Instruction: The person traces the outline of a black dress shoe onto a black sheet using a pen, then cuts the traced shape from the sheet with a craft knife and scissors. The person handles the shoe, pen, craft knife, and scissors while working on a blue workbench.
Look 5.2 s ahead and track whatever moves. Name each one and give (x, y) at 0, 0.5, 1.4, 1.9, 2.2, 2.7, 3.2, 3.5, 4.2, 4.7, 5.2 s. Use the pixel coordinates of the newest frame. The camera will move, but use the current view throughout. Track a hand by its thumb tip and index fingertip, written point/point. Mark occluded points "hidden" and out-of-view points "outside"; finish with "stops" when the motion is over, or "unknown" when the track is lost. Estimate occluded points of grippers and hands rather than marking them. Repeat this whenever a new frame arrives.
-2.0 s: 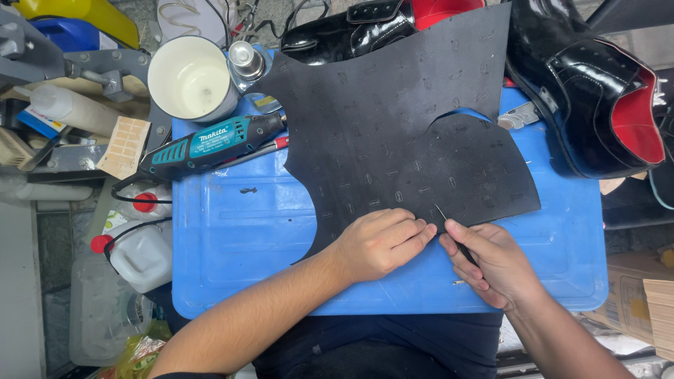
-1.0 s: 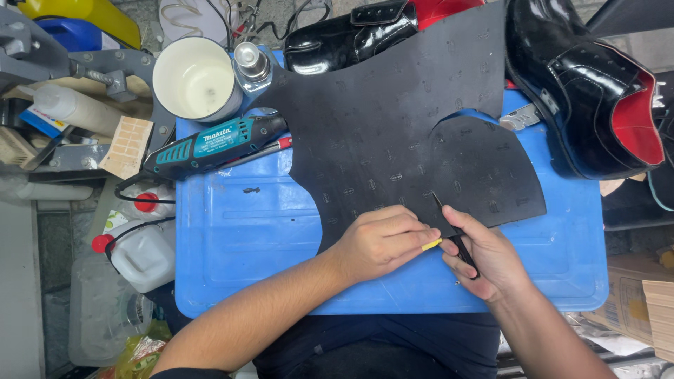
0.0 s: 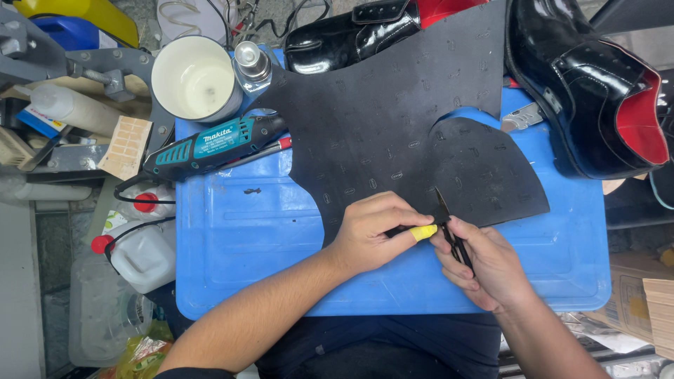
black rubber sheet: (386, 140) (386, 142) (378, 141) (401, 174) (370, 221) (362, 252) (352, 246) (356, 242) (358, 248) (374, 236) (371, 239)
black thread snips: (453, 232) (450, 226) (515, 266) (543, 233) (537, 208) (477, 184) (504, 180) stops
gray and red craft knife: (256, 154) (256, 154) (256, 154) (256, 154) (256, 154) (256, 154) (293, 165) (344, 179) (493, 200) (478, 232) (470, 235)
left hand: (423, 231)/(429, 220) (423, 235)/(430, 224) (412, 226)/(411, 196) (378, 114)/(357, 88) (309, 173)/(290, 178) (274, 192)/(268, 175) (283, 171)/(286, 154) (336, 187)/(341, 168) (382, 198)/(391, 185) (357, 148)/(325, 101) (387, 174)/(384, 147)
right hand: (458, 217)/(447, 247) (455, 216)/(456, 251) (496, 277)/(499, 255) (520, 232)/(535, 213) (515, 209)/(531, 182) (487, 192)/(478, 165) (421, 221)/(419, 198) (419, 218)/(418, 193) (460, 198)/(462, 195) (446, 218)/(430, 206) (433, 229)/(452, 211)

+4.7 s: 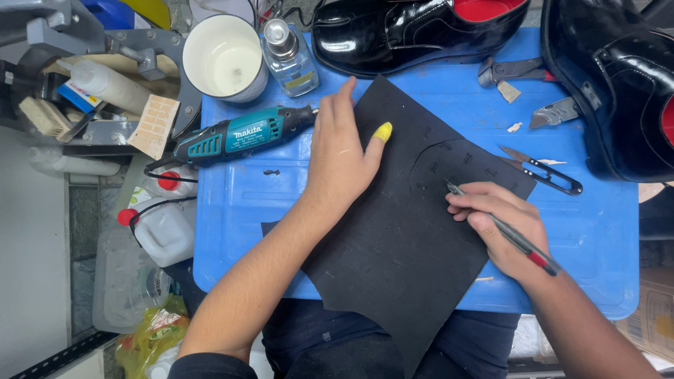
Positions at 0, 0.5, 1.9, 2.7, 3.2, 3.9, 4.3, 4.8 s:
gray and red craft knife: (505, 230) (496, 232) (513, 199) (469, 221) (457, 232) (463, 243) (472, 246) (488, 246)
left hand: (384, 136)/(355, 86) (414, 164)/(411, 137) (346, 206)/(364, 185) (392, 200)/(395, 181) (389, 198)/(394, 182) stops
right hand: (471, 213)/(454, 201) (455, 224)/(478, 207) (484, 190)/(477, 153) (423, 205)/(429, 193) (422, 210)/(430, 209) (427, 218)/(439, 220) (433, 225)/(443, 224) (445, 233)/(452, 230)

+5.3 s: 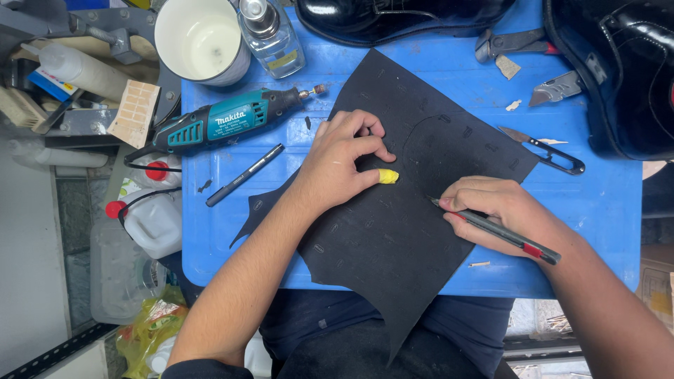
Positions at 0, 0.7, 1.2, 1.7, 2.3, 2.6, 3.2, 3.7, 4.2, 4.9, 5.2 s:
black rubber sheet: (379, 213) (379, 211) (379, 211) (378, 209) (380, 210) (380, 210) (382, 214) (373, 222) (380, 227) (375, 229) (373, 228)
rounded black heel cutout: hidden hidden hidden hidden hidden hidden (473, 165) (468, 176) (470, 157) (455, 160) (459, 165)
gray and red craft knife: (497, 231) (511, 232) (522, 236) (530, 239) (550, 241) (562, 230) (571, 216) (558, 209) (546, 202) (499, 164) (517, 164)
left hand: (385, 178)/(387, 164) (383, 178)/(388, 165) (384, 178)/(388, 166) (386, 179)/(389, 165) (385, 180)/(389, 165) (387, 180)/(390, 164) (382, 171)/(385, 119) (393, 176)/(399, 158) (409, 198)/(409, 143) (401, 194)/(410, 151) (402, 194)/(409, 161)
right hand: (448, 218)/(455, 216) (461, 227)/(466, 224) (468, 231)/(483, 233) (476, 234)/(476, 230) (494, 239)/(502, 242) (506, 222)/(498, 210) (514, 187)/(569, 179) (495, 192)/(527, 172) (502, 178)/(540, 179) (459, 161)/(495, 144) (473, 142)/(515, 149)

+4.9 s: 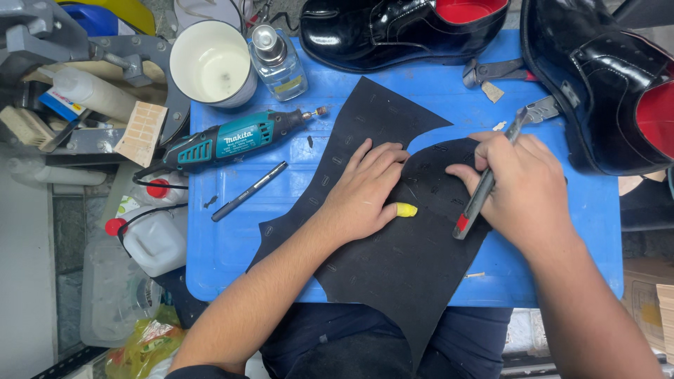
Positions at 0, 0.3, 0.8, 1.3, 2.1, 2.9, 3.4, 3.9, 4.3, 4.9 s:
black rubber sheet: (374, 240) (372, 239) (367, 234) (358, 209) (373, 206) (386, 213) (383, 219) (391, 207) (394, 213) (393, 206)
rounded black heel cutout: (448, 174) (451, 179) (529, 169) (509, 179) (523, 173) outside outside stops
gray and red craft knife: (489, 177) (505, 177) (575, 188) (551, 211) (576, 208) outside outside (639, 218) (473, 72) (588, 126)
black dress shoe with red lining: (402, 29) (402, 29) (402, 29) (402, 29) (402, 29) (402, 29) (402, 29) (402, 29) (396, 24) (485, 46)
left hand: (398, 205)/(406, 165) (399, 206)/(405, 174) (398, 204)/(400, 185) (420, 223)/(440, 206) (449, 289)/(471, 271) (381, 195)/(355, 135) (367, 167)/(342, 155) (354, 176)/(348, 147) (370, 191)/(342, 143) (352, 175)/(337, 141)
right hand: (452, 174)/(485, 158) (464, 157)/(503, 163) (527, 161)/(567, 176) (539, 165)/(574, 187) (560, 163)/(586, 189) outside outside (608, 170)/(637, 188) (451, 76)/(477, 60) (516, 108)/(581, 124)

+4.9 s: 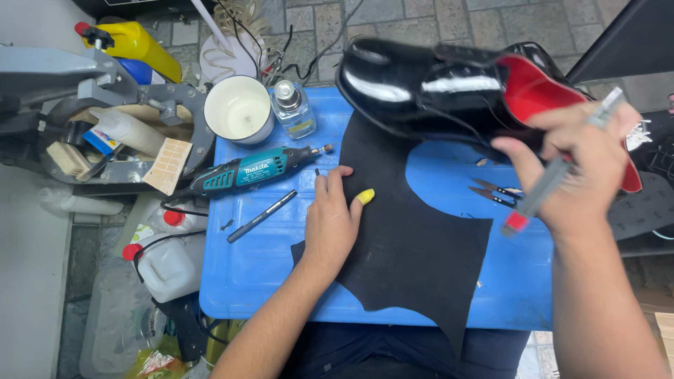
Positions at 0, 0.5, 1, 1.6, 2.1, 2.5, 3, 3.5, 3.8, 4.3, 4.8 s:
black rubber sheet: (395, 232) (380, 220) (371, 207) stops
gray and red craft knife: (558, 166) (602, 341) (613, 319) (610, 324) (617, 315) (615, 309) (616, 312) (641, 352) (504, 209) (420, 162) (413, 144)
dark gray pen: (262, 216) (262, 216) (262, 216) (262, 216) (262, 216) (262, 216) (262, 216) (262, 216) (275, 210) (310, 194) (379, 200)
black dress shoe with red lining: (474, 100) (497, 258) (498, 263) (502, 269) (504, 263) (508, 259) (506, 264) (489, 259) stops
left hand: (359, 201)/(347, 171) (370, 202)/(371, 178) (417, 224)/(424, 209) (463, 233)/(472, 218) (462, 253)/(477, 213) (426, 291)/(473, 208) (425, 288)/(473, 214) (381, 260)/(395, 215) (272, 221)/(274, 201) (304, 210)/(304, 187) (357, 180)/(361, 172)
right hand: (500, 150)/(552, 164) (544, 306)/(593, 324) (581, 300)/(613, 287) (578, 305)/(600, 279) (592, 307)/(602, 273) (593, 287)/(611, 275) (590, 278)/(613, 280) (619, 273)/(600, 263) (486, 206)/(516, 194) (410, 170)/(450, 172) (410, 200)/(397, 144)

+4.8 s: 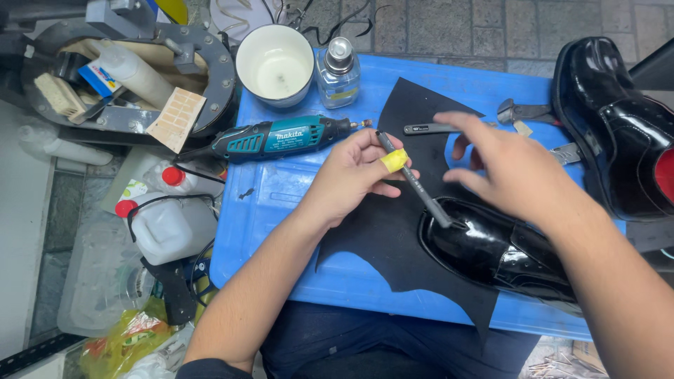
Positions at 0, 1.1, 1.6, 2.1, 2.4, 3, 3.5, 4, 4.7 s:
dark gray pen: (414, 180) (657, 280) (669, 270) (561, 290) (508, 229) (450, 219) (514, 272) (516, 286) (457, 251)
black dress shoe with red lining: (511, 253) (533, 261) (532, 258) (530, 260) (530, 260) (530, 260) (534, 256) (537, 257) (540, 258)
left hand: (398, 156)/(401, 147) (436, 260)/(486, 195) (434, 262)/(485, 194) (423, 194)/(442, 183) (435, 207)/(454, 184) (440, 233)/(429, 203) (438, 232)/(432, 208) (427, 228)/(440, 209) (427, 229)/(434, 209)
right hand: (449, 184)/(444, 122) (657, 299)/(641, 301) (666, 298)/(652, 289) (550, 290)/(535, 276) (495, 239)/(492, 222) (450, 223)/(455, 248) (521, 260)/(498, 252) (482, 277)/(467, 267) (449, 259)/(448, 246)

